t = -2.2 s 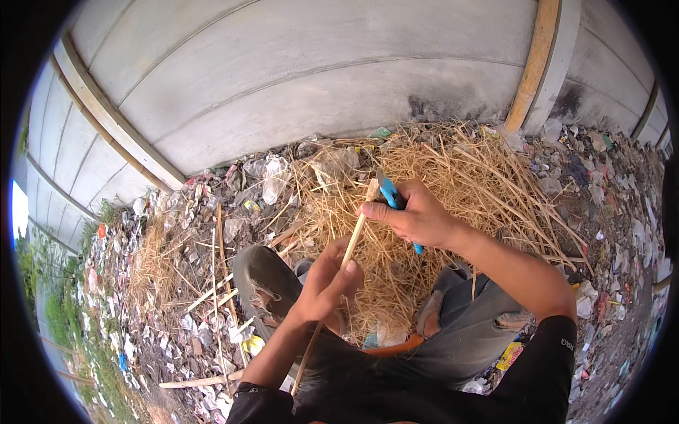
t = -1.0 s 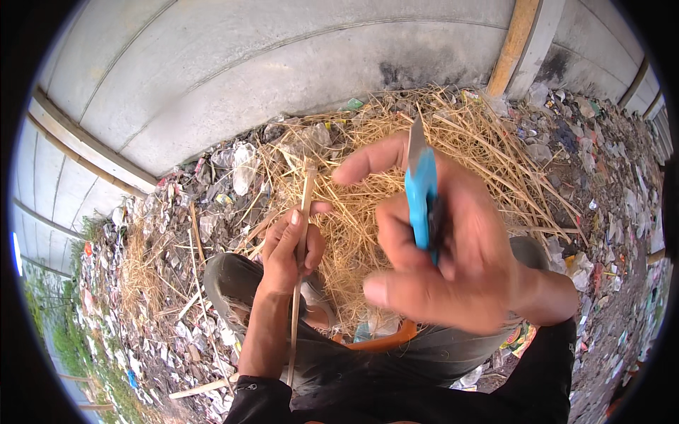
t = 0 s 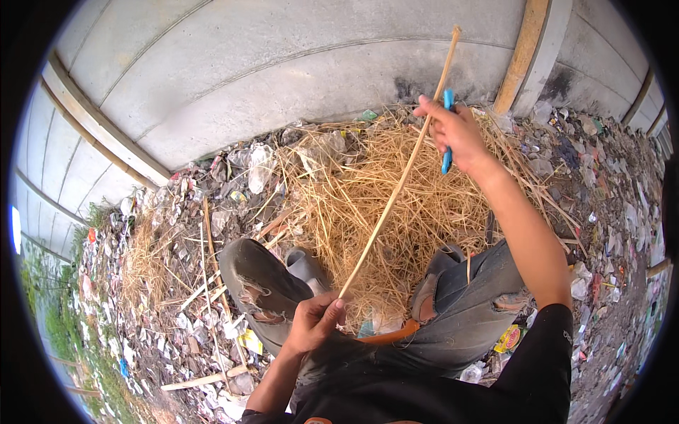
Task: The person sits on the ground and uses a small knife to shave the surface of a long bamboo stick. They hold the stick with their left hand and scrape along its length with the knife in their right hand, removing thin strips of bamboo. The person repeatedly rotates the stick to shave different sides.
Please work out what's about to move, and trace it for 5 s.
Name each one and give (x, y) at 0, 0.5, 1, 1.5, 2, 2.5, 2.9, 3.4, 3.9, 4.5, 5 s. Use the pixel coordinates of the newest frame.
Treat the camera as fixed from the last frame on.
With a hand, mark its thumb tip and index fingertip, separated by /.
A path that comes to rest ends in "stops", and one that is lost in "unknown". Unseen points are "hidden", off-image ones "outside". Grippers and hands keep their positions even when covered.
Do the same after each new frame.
long thin bamboo stick: (390, 201) (323, 167) (180, 175) (366, 196) (395, 196) (334, 205) (338, 206) (344, 210) (377, 218) (367, 219) (345, 212)
blue utility knife: (449, 127) (368, 219) (374, 225) (413, 175) (455, 139) (359, 205) (346, 240) (446, 119) (463, 105) (420, 149) (389, 178)
left hand: (342, 302)/(351, 299) (321, 230)/(325, 213) (236, 180)/(255, 173) (356, 273)/(376, 251) (350, 308)/(360, 298) (328, 256)/(340, 242) (333, 260)/(340, 251) (320, 308)/(333, 299) (337, 329)/(350, 320) (344, 283)/(360, 268) (353, 225)/(350, 202)
right hand: (423, 100)/(418, 118) (341, 234)/(360, 243) (344, 238)/(356, 241) (384, 152)/(382, 165) (440, 94)/(428, 108) (354, 211)/(370, 218) (342, 251)/(369, 245) (422, 117)/(444, 144) (433, 102)/(438, 107) (382, 156)/(406, 164) (365, 196)/(376, 184)

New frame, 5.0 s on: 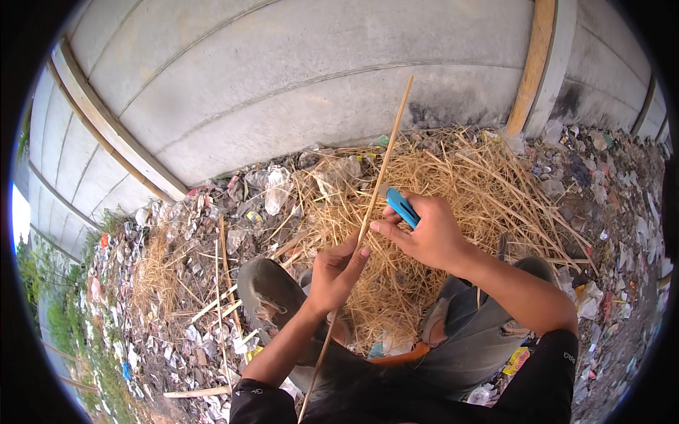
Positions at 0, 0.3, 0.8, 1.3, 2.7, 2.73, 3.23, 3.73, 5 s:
long thin bamboo stick: (361, 238) (370, 245) (366, 251) (375, 260) (361, 251) (362, 252) (366, 256) (363, 271) (368, 272)
blue utility knife: (402, 208) (388, 219) (390, 227) (432, 161) (383, 243) (384, 242) (406, 195) (516, 127) (433, 163)
left hand: (368, 252)/(365, 229) (376, 256)/(376, 237) (368, 262)/(379, 248) (372, 280)/(378, 277) (358, 261)/(371, 243) (358, 261)/(372, 244) (364, 269)/(369, 249) (358, 287)/(370, 272) (362, 292)/(366, 279)
right hand: (380, 225)/(390, 213) (378, 226)/(388, 224) (379, 232)/(404, 240) (423, 161)/(444, 180) (375, 251)/(398, 252) (374, 252)/(398, 253) (395, 204)/(421, 214) (511, 121)/(512, 145) (429, 162)/(446, 189)

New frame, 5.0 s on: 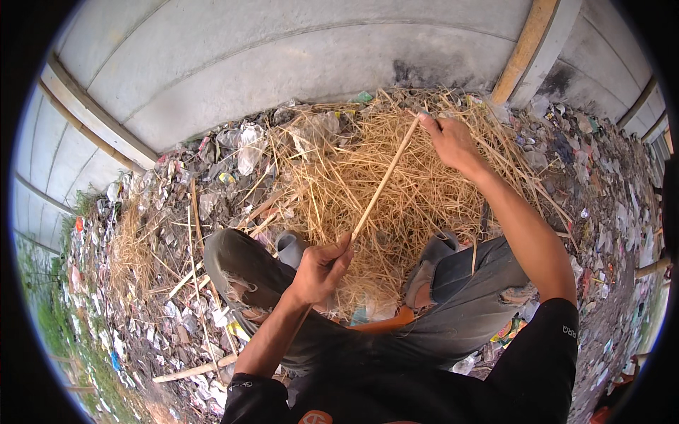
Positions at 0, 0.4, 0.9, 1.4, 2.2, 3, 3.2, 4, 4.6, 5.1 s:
long thin bamboo stick: (355, 233) (350, 232) (343, 224) (350, 221) (342, 214) (337, 229) (341, 219) (344, 241) (333, 217) (335, 241)
blue utility knife: (426, 119) (430, 120) (364, 220) (422, 116) (359, 209) (463, 96) (369, 198) (483, 92) (356, 207) (405, 107)
left hand: (350, 255)/(352, 241) (341, 246)/(358, 239) (340, 237)/(348, 241) (349, 235)/(354, 240) (342, 226)/(345, 236) (334, 246)/(334, 256) (338, 235)/(339, 247) (339, 253)/(334, 260) (329, 232)/(334, 250) (328, 255)/(330, 274)
right hand: (422, 117)/(438, 147) (426, 122)/(439, 150) (361, 224)/(384, 224) (415, 116)/(431, 136) (352, 217)/(379, 218) (457, 96)/(468, 129) (362, 198)/(388, 211) (467, 85)/(475, 116) (349, 214)/(380, 214) (398, 111)/(413, 140)

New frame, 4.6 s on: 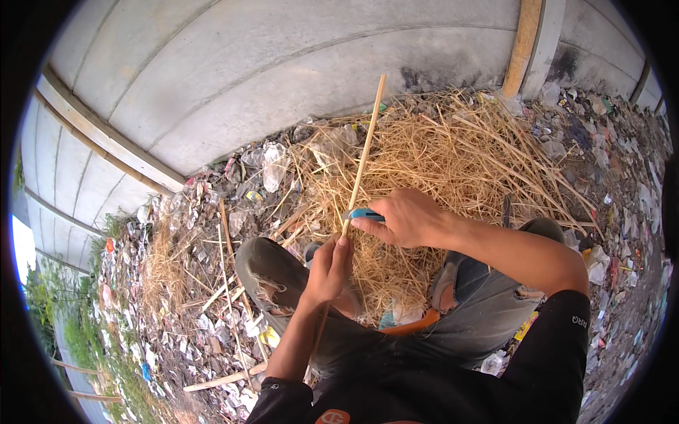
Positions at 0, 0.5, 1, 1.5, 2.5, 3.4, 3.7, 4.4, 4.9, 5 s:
long thin bamboo stick: (346, 226) (351, 248) (338, 237) (360, 258) (350, 251) (342, 232) (342, 237) (345, 235) (361, 283) (344, 278)
blue utility knife: (365, 214) (403, 115) (371, 188) (408, 124) (386, 143) (358, 227) (360, 186) (362, 229) (461, 75) (486, 71)
left hand: (343, 240)/(350, 257) (344, 261)/(348, 279) (329, 252)/(337, 273) (347, 271)/(350, 292) (345, 260)/(346, 280) (338, 240)/(346, 260) (346, 251)/(352, 270) (343, 251)/(348, 267) (353, 296)/(352, 301) (344, 295)/(345, 303)
right hand: (357, 221)/(389, 219) (396, 120)/(416, 145) (363, 193)/(394, 202) (393, 130)/(418, 156) (372, 152)/(400, 169) (354, 235)/(377, 232) (363, 182)/(390, 194) (356, 233)/(384, 233) (446, 75)/(462, 107) (475, 64)/(486, 96)

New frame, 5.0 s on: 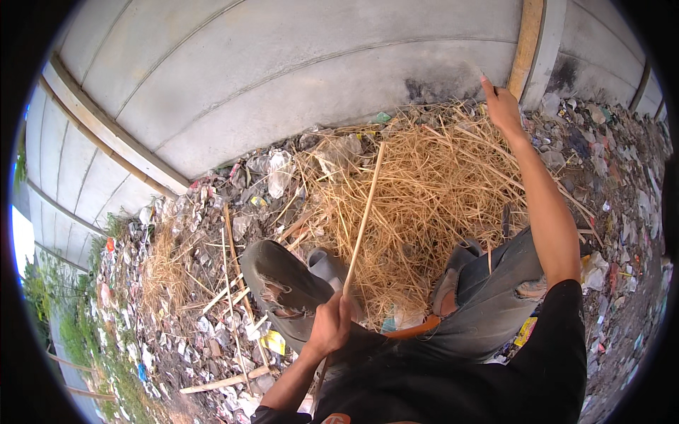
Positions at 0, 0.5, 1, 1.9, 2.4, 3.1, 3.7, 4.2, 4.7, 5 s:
long thin bamboo stick: (349, 278) (312, 186) (346, 179) (340, 180) (375, 187) (392, 196) (352, 187) (364, 191) (374, 210) (368, 201)
blue utility knife: (488, 83) (416, 122) (394, 163) (362, 165) (421, 95) (464, 83) (425, 140) (384, 182) (425, 130) (386, 195)
left hand: (349, 295)/(350, 303) (322, 193)/(331, 202) (361, 180)/(358, 195) (342, 183)/(351, 166) (376, 194)/(383, 179) (394, 212)/(400, 204) (355, 190)/(359, 174) (370, 195)/(372, 179) (377, 219)/(382, 199) (373, 210)/(379, 195)
right hand: (478, 76)/(488, 107) (407, 131)/(424, 131) (389, 169)/(409, 167) (349, 174)/(380, 175) (406, 109)/(428, 120) (468, 75)/(482, 96) (411, 141)/(438, 154) (375, 186)/(403, 189) (420, 136)/(439, 152) (377, 201)/(404, 203)

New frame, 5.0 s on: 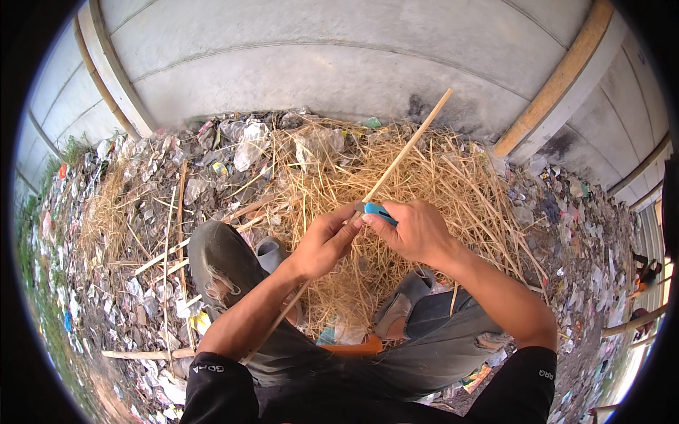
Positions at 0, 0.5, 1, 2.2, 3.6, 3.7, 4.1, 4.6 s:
long thin bamboo stick: (356, 212) (348, 234) (366, 217) (358, 217) (368, 227) (370, 228) (369, 223) (366, 218)
blue utility knife: (378, 212) (518, 155) (385, 215) (417, 193) (426, 168) (427, 167) (413, 171) (400, 179)
left hand: (361, 224)/(368, 208) (350, 243)/(362, 228) (373, 222)/(378, 207) (362, 222)/(375, 219) (376, 235)/(380, 217) (377, 236)/(382, 218) (375, 232)/(380, 214) (375, 228)/(380, 205)
right hand: (369, 217)/(392, 224) (515, 154)/(514, 179) (380, 214)/(400, 228) (395, 200)/(408, 208) (422, 172)/(423, 182) (422, 172)/(423, 182) (411, 176)/(414, 187) (395, 190)/(401, 200)

